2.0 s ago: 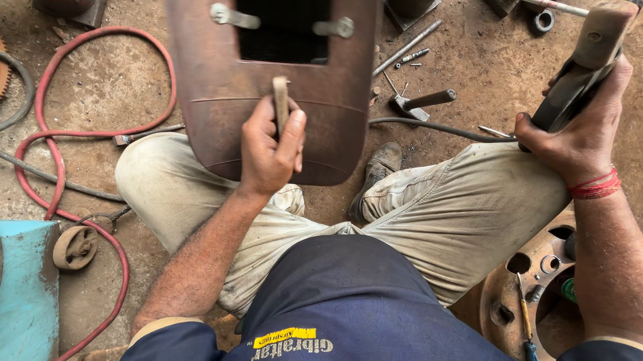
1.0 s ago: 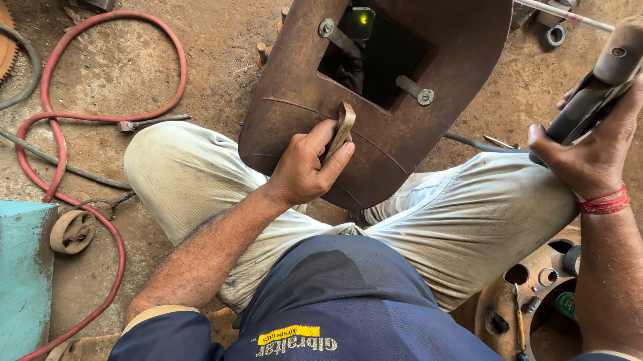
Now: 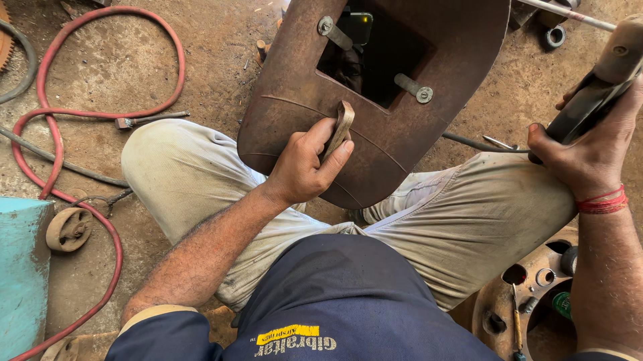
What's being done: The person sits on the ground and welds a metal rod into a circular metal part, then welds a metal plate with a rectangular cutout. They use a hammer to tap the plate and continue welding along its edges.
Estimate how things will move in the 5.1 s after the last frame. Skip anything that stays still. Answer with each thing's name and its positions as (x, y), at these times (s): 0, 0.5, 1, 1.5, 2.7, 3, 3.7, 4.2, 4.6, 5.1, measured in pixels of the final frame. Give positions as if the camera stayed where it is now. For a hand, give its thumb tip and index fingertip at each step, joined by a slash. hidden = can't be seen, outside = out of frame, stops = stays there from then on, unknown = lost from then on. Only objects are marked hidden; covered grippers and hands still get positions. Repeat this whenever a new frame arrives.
brown handheld welding shield: (369, 90) (368, 87) (317, 54) (264, 52) (273, 60) (275, 60) (271, 56) (251, 50) (255, 61) (331, 77)
electrode holder with welding rod: (589, 95) (591, 93) (606, 91) (598, 97) (599, 93) (602, 93) (607, 87) (592, 80) stops
left hand: (349, 147)/(342, 142) (348, 144)/(343, 140) (326, 111)/(326, 120) (294, 94)/(295, 102) (304, 102)/(303, 103) (304, 101)/(304, 104) (301, 95)/(300, 100) (289, 90)/(289, 91) (291, 94)/(292, 98) (335, 122)/(332, 128)
right hand: (538, 130)/(603, 86) (539, 127)/(605, 86) (543, 121)/(603, 96) (542, 125)/(616, 84) (541, 124)/(617, 79) (543, 123)/(617, 79) (544, 117)/(616, 81) (538, 117)/(612, 65) (537, 119)/(610, 68) (539, 120)/(608, 75)

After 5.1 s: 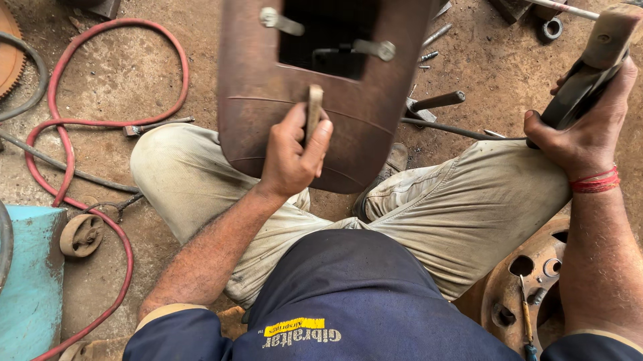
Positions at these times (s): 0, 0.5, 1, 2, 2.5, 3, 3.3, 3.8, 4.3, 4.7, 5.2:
brown handheld welding shield: (321, 80) (362, 94) (364, 95) (340, 72) (238, 57) (269, 61) (267, 59) (270, 62) (272, 63) stops
electrode holder with welding rod: (587, 74) (584, 80) (586, 80) (603, 82) (587, 84) (588, 85) (587, 86) (589, 86) (592, 86) stops
left hand: (328, 124)/(325, 130) (348, 148)/(342, 146) (348, 148)/(344, 145) (336, 135)/(334, 137) (279, 102)/(280, 104) (299, 110)/(298, 112) (298, 108)/(296, 109) (299, 109)/(299, 110) stops
right hand: (536, 113)/(601, 65) (534, 117)/(592, 75) (536, 117)/(589, 79) (540, 109)/(593, 80) (529, 117)/(599, 74) (530, 116)/(600, 75) (531, 117)/(604, 76) (532, 118)/(602, 77) (534, 118)/(604, 76) (535, 117)/(608, 72) (536, 118)/(605, 79)

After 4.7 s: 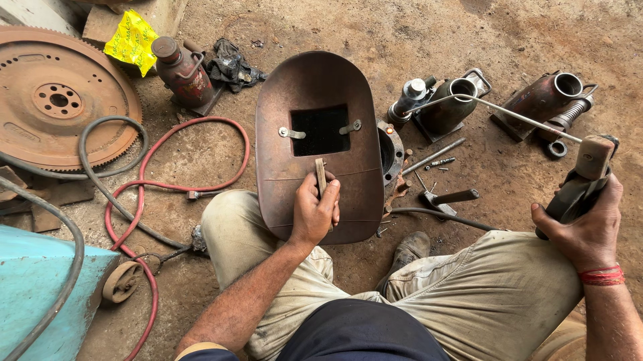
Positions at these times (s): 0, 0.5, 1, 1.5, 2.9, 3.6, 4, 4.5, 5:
brown handheld welding shield: (320, 147) (320, 148) (306, 146) (316, 141) (320, 149) (323, 147) (323, 147) (345, 177) (319, 146)
electrode holder with welding rod: (581, 185) (582, 185) (580, 177) (580, 182) (581, 185) (582, 181) (575, 180) (563, 177) (584, 174)
right hand: (536, 206)/(590, 175) (536, 207)/(589, 181) (538, 203)/(593, 170) (538, 204)/(581, 182) (538, 206)/(594, 171) (540, 203)/(597, 172) (535, 208)/(597, 170) (519, 205)/(588, 171) (535, 196)/(590, 165)

